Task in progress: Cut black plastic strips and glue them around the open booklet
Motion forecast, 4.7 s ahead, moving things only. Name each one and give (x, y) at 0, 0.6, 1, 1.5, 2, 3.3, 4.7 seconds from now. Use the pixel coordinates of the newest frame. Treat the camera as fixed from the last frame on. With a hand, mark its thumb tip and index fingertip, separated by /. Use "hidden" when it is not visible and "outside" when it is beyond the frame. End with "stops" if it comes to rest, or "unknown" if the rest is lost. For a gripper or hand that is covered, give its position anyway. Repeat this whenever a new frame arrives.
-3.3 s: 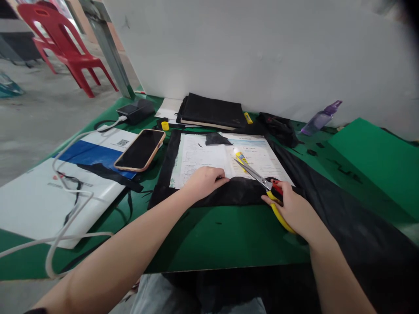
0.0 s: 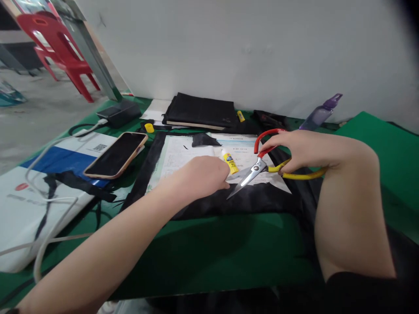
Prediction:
red and yellow handled scissors: (262, 164) (255, 171) (253, 173) (252, 173) (252, 172) (255, 170) (255, 170)
black plastic booklet cover sheet: (221, 202) (218, 203) (215, 205) (214, 206) (213, 206) (214, 206) (211, 199)
left hand: (226, 185)/(219, 184) (228, 183)/(223, 185) (223, 179)/(222, 185) (223, 179)/(221, 185) (224, 179)/(220, 185) (223, 180)/(219, 186) (217, 236)/(217, 212)

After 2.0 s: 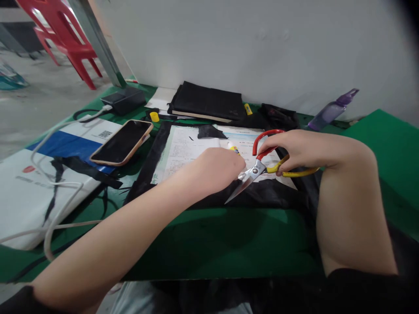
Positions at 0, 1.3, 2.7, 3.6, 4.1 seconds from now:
red and yellow handled scissors: (261, 167) (264, 164) (263, 164) (272, 156) (267, 165)
left hand: (232, 172)/(227, 177) (232, 173)/(227, 179) (222, 227)/(222, 204) (224, 228)/(223, 204) (215, 241)/(222, 217)
right hand: (280, 170)/(259, 158) (285, 164)/(264, 158) (283, 164)/(263, 159) (272, 161)/(282, 156) (258, 198)/(256, 172)

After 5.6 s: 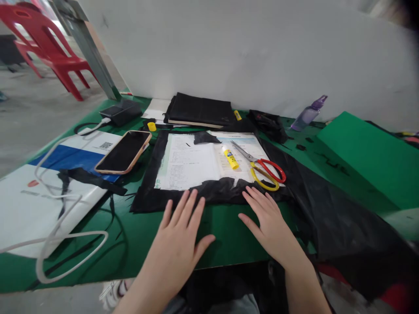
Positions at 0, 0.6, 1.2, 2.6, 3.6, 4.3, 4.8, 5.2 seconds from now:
red and yellow handled scissors: (257, 165) (257, 165) (256, 163) (311, 184) (281, 232) (264, 219) (257, 207) (259, 205)
black plastic booklet cover sheet: (216, 191) (216, 191) (216, 191) (229, 193) (216, 192) (213, 194) (209, 195) (209, 195)
left hand: (212, 232)/(204, 199) (251, 236)/(240, 203) (252, 238)/(244, 206) (227, 189)/(222, 182) (228, 177)/(227, 178) stops
right hand: (241, 215)/(242, 192) (260, 199)/(252, 187) (258, 171)/(264, 167) (295, 197)/(297, 183) (274, 249)/(284, 225) (260, 233)/(273, 218) (254, 222)/(264, 205) (258, 218)/(266, 206)

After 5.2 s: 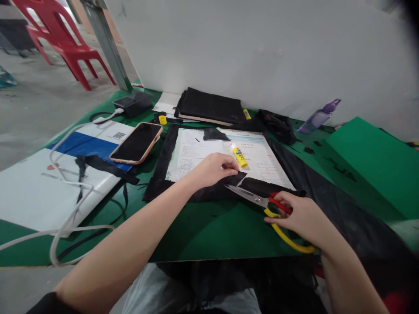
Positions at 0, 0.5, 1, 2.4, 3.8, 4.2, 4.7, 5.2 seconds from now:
red and yellow handled scissors: (267, 204) (264, 199) (259, 196) (255, 191) (260, 179) (283, 157) (280, 162) (284, 166)
small black plastic offcut: hidden hidden hidden (235, 168) (219, 141) (200, 124) (220, 134) (235, 162)
left hand: (237, 173)/(238, 173) (238, 172)/(238, 174) (238, 171)/(239, 173) (237, 162)/(238, 163) (218, 137)/(220, 136) (197, 123)/(199, 121) (217, 141)/(219, 138) (233, 163)/(232, 159)
right hand: (265, 217)/(273, 205) (262, 212)/(272, 196) (255, 211)/(269, 197) (253, 200)/(267, 195) (255, 191)/(263, 181) (282, 166)/(294, 161) (278, 160)/(281, 151) (239, 164)/(237, 160)

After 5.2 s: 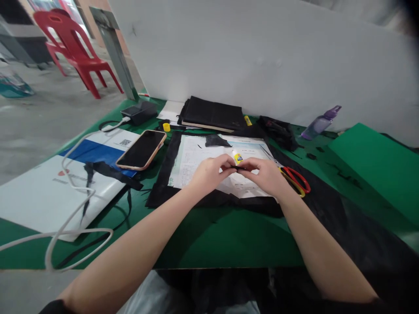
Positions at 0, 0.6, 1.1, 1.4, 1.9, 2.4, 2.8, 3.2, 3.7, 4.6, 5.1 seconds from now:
uncapped yellow glue stick: (238, 158) (238, 158) (238, 158) (245, 164) (230, 175) (225, 172) (217, 181) (217, 185) (217, 192) (227, 195) (238, 187)
left hand: (234, 170)/(233, 165) (269, 234)/(268, 232) (223, 241)/(228, 220) (193, 219)/(196, 198) (197, 220)/(199, 199) (198, 221)/(198, 199) (198, 221)/(198, 200) (199, 222)/(198, 201) (198, 222)/(199, 200) stops
right hand: (240, 170)/(237, 167) (288, 154)/(289, 144) (243, 176)/(236, 170) (247, 171)/(247, 171) (233, 173)/(235, 168) (230, 171)/(231, 164) (222, 178)/(222, 172) (216, 188)/(216, 176) (213, 200)/(212, 189) (221, 206)/(218, 195) (229, 196)/(233, 182)

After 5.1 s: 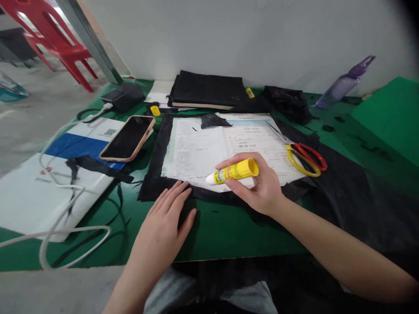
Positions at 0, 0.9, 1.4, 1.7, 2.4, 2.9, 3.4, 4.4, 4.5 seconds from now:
uncapped yellow glue stick: (232, 173) (211, 183) (219, 185) (222, 184) (262, 147) (258, 151) stops
black plastic booklet cover sheet: (215, 198) (215, 198) (215, 198) (215, 198) (215, 198) (215, 198) (220, 197) (220, 184) (220, 183)
right hand: (226, 183)/(230, 166) (210, 193)/(208, 178) (216, 194)/(215, 187) (220, 194)/(220, 188) (253, 147)/(261, 146) (243, 197)/(251, 180) (255, 200)/(251, 203) (200, 246)/(192, 200) (200, 247)/(196, 194)

